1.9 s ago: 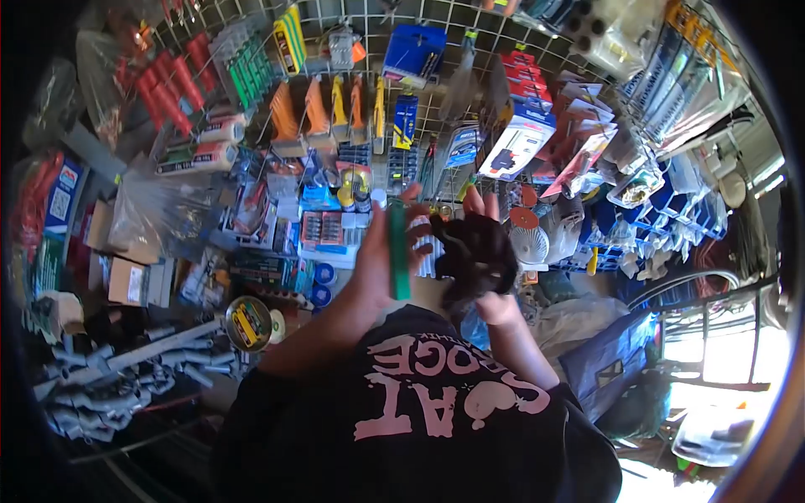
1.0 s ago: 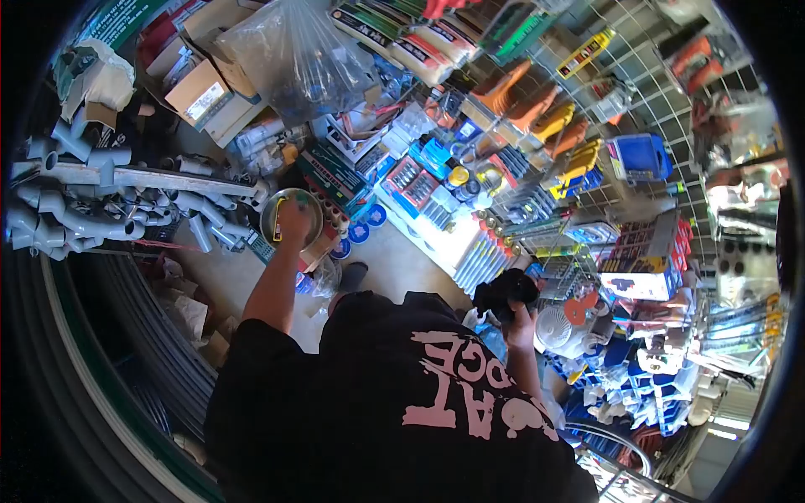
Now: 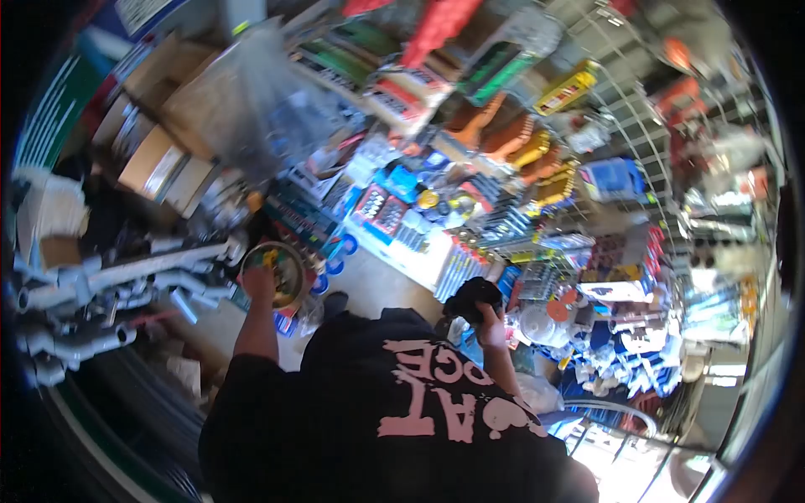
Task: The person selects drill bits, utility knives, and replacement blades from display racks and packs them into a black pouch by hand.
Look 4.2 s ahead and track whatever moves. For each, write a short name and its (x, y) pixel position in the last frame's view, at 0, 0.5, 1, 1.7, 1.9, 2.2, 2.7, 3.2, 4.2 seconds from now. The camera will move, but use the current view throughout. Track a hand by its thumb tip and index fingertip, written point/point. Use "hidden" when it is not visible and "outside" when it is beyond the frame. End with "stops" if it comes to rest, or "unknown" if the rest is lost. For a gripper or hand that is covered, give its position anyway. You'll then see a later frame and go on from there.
black cloth pouch: (473, 301) (540, 342) (546, 391) (593, 359) (573, 347) (538, 367) (560, 358) (553, 340) (540, 350)
green blade pack: (265, 262) (261, 277) stops
yellow blade pack: (566, 92) (566, 92) (561, 88) (569, 348) (544, 349) (519, 363) (533, 369) (539, 346) (534, 306)
left hand: (271, 265)/(261, 269) (545, 154)/(542, 131) (570, 106)/(558, 90) (565, 358)/(564, 344) (542, 359)/(544, 347) (508, 375)/(508, 363) (538, 381)/(537, 368) (532, 360)/(523, 348) (522, 343)/(530, 329)
right hand: (475, 307)/(481, 290) (563, 342)/(550, 324) (567, 391)/(560, 374) (594, 365)/(593, 328) (566, 359)/(570, 329) (531, 376)/(535, 360) (553, 361)/(560, 343) (556, 339)/(561, 320) (587, 382)/(592, 332)

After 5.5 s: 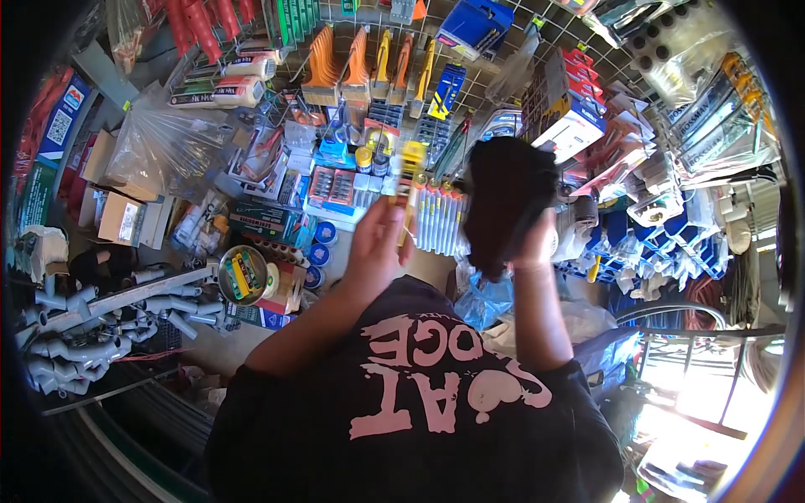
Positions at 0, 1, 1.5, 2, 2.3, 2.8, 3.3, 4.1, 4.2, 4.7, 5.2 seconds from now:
black cloth pouch: (507, 201) (451, 229) (375, 238) (335, 211) (326, 211) (311, 210) (309, 215) (314, 219) (315, 220) (322, 217) (362, 207)
yellow blade pack: (407, 186) (463, 188) (355, 197) (238, 225) (229, 258) (232, 267) (234, 264) (233, 266) (233, 267) (237, 264) hidden
left hand: (400, 213)/(415, 217) (415, 233)/(406, 237) (345, 197)/(353, 190) (246, 232)/(245, 226) (236, 265)/(229, 265) (242, 272)/(229, 270) (244, 271)/(230, 265) (241, 274)/(222, 264) (241, 275)/(222, 265) (244, 271)/(225, 263) (265, 156)/(262, 131)
right hand: (530, 187)/(510, 162) (453, 211)/(443, 213) (368, 243)/(366, 237) (327, 192)/(330, 203) (321, 200)/(326, 208) (305, 200)/(313, 209) (305, 204)/(312, 212) (309, 211)/(319, 219) (310, 212)/(320, 220) (316, 215)/(333, 224) (376, 193)/(368, 195)

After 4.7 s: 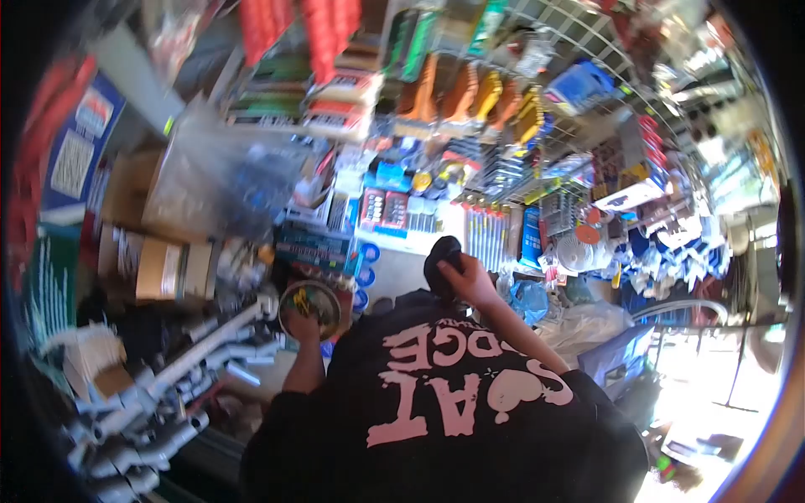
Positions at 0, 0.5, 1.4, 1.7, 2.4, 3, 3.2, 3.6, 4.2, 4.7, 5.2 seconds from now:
black cloth pouch: (443, 265) (492, 259) (583, 312) (634, 309) (643, 313) (652, 333) (655, 330) (664, 322) (663, 342) (663, 321) (680, 305)
green blade pack: (487, 28) (487, 28) (478, 34) (458, 63) (641, 210) hidden hidden hidden hidden hidden hidden
left hand: (312, 309)/(288, 302) (417, 215)/(410, 185) (493, 61)/(476, 47) (473, 79)/(447, 63) (638, 237)/(634, 224) (653, 327)/(649, 324) (655, 329)/(652, 325) (650, 327)/(651, 325) (657, 329)/(656, 325) (647, 325)/(649, 316) (640, 316)/(635, 313)
right hand: (441, 266)/(451, 271) (509, 248)/(491, 245) (590, 318)/(587, 307) (642, 315)/(639, 297) (635, 315)/(644, 296) (662, 323)/(653, 325) (665, 319)/(658, 321) (672, 318)/(666, 317) (672, 338)/(663, 333) (676, 306)/(668, 307) (689, 310)/(687, 298)

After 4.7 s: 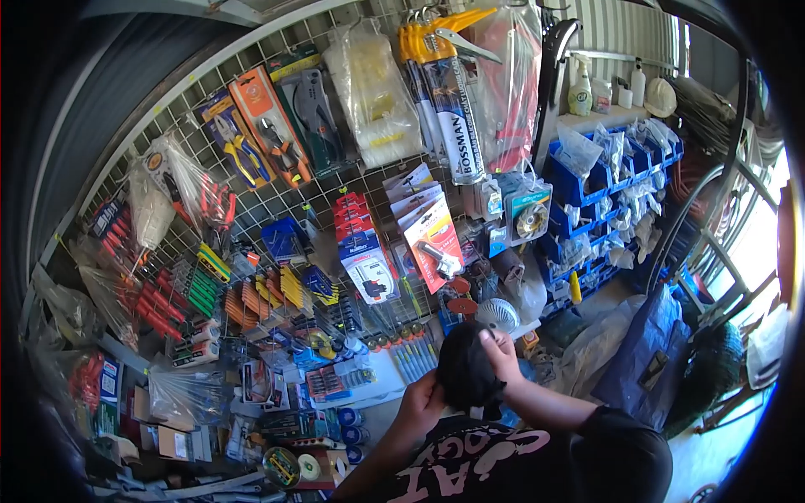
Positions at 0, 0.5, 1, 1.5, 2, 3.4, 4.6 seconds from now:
black cloth pouch: (467, 366) (484, 328) (466, 352) (479, 357) (465, 394) (252, 443) (277, 432)
green blade pack: hidden hidden (469, 348) (449, 353) (431, 357) (250, 400) (274, 461)
left hand: (445, 384)/(452, 371) (424, 381)/(428, 380) (455, 373)/(456, 358) (464, 380)/(461, 363) (433, 358)/(435, 347) (248, 406)/(252, 398) (280, 466)/(263, 466)
right hand: (482, 333)/(469, 344) (511, 320)/(504, 305) (463, 361)/(473, 311) (465, 336)/(461, 313) (459, 366)/(451, 360) (255, 437)/(243, 423) (276, 431)/(275, 415)

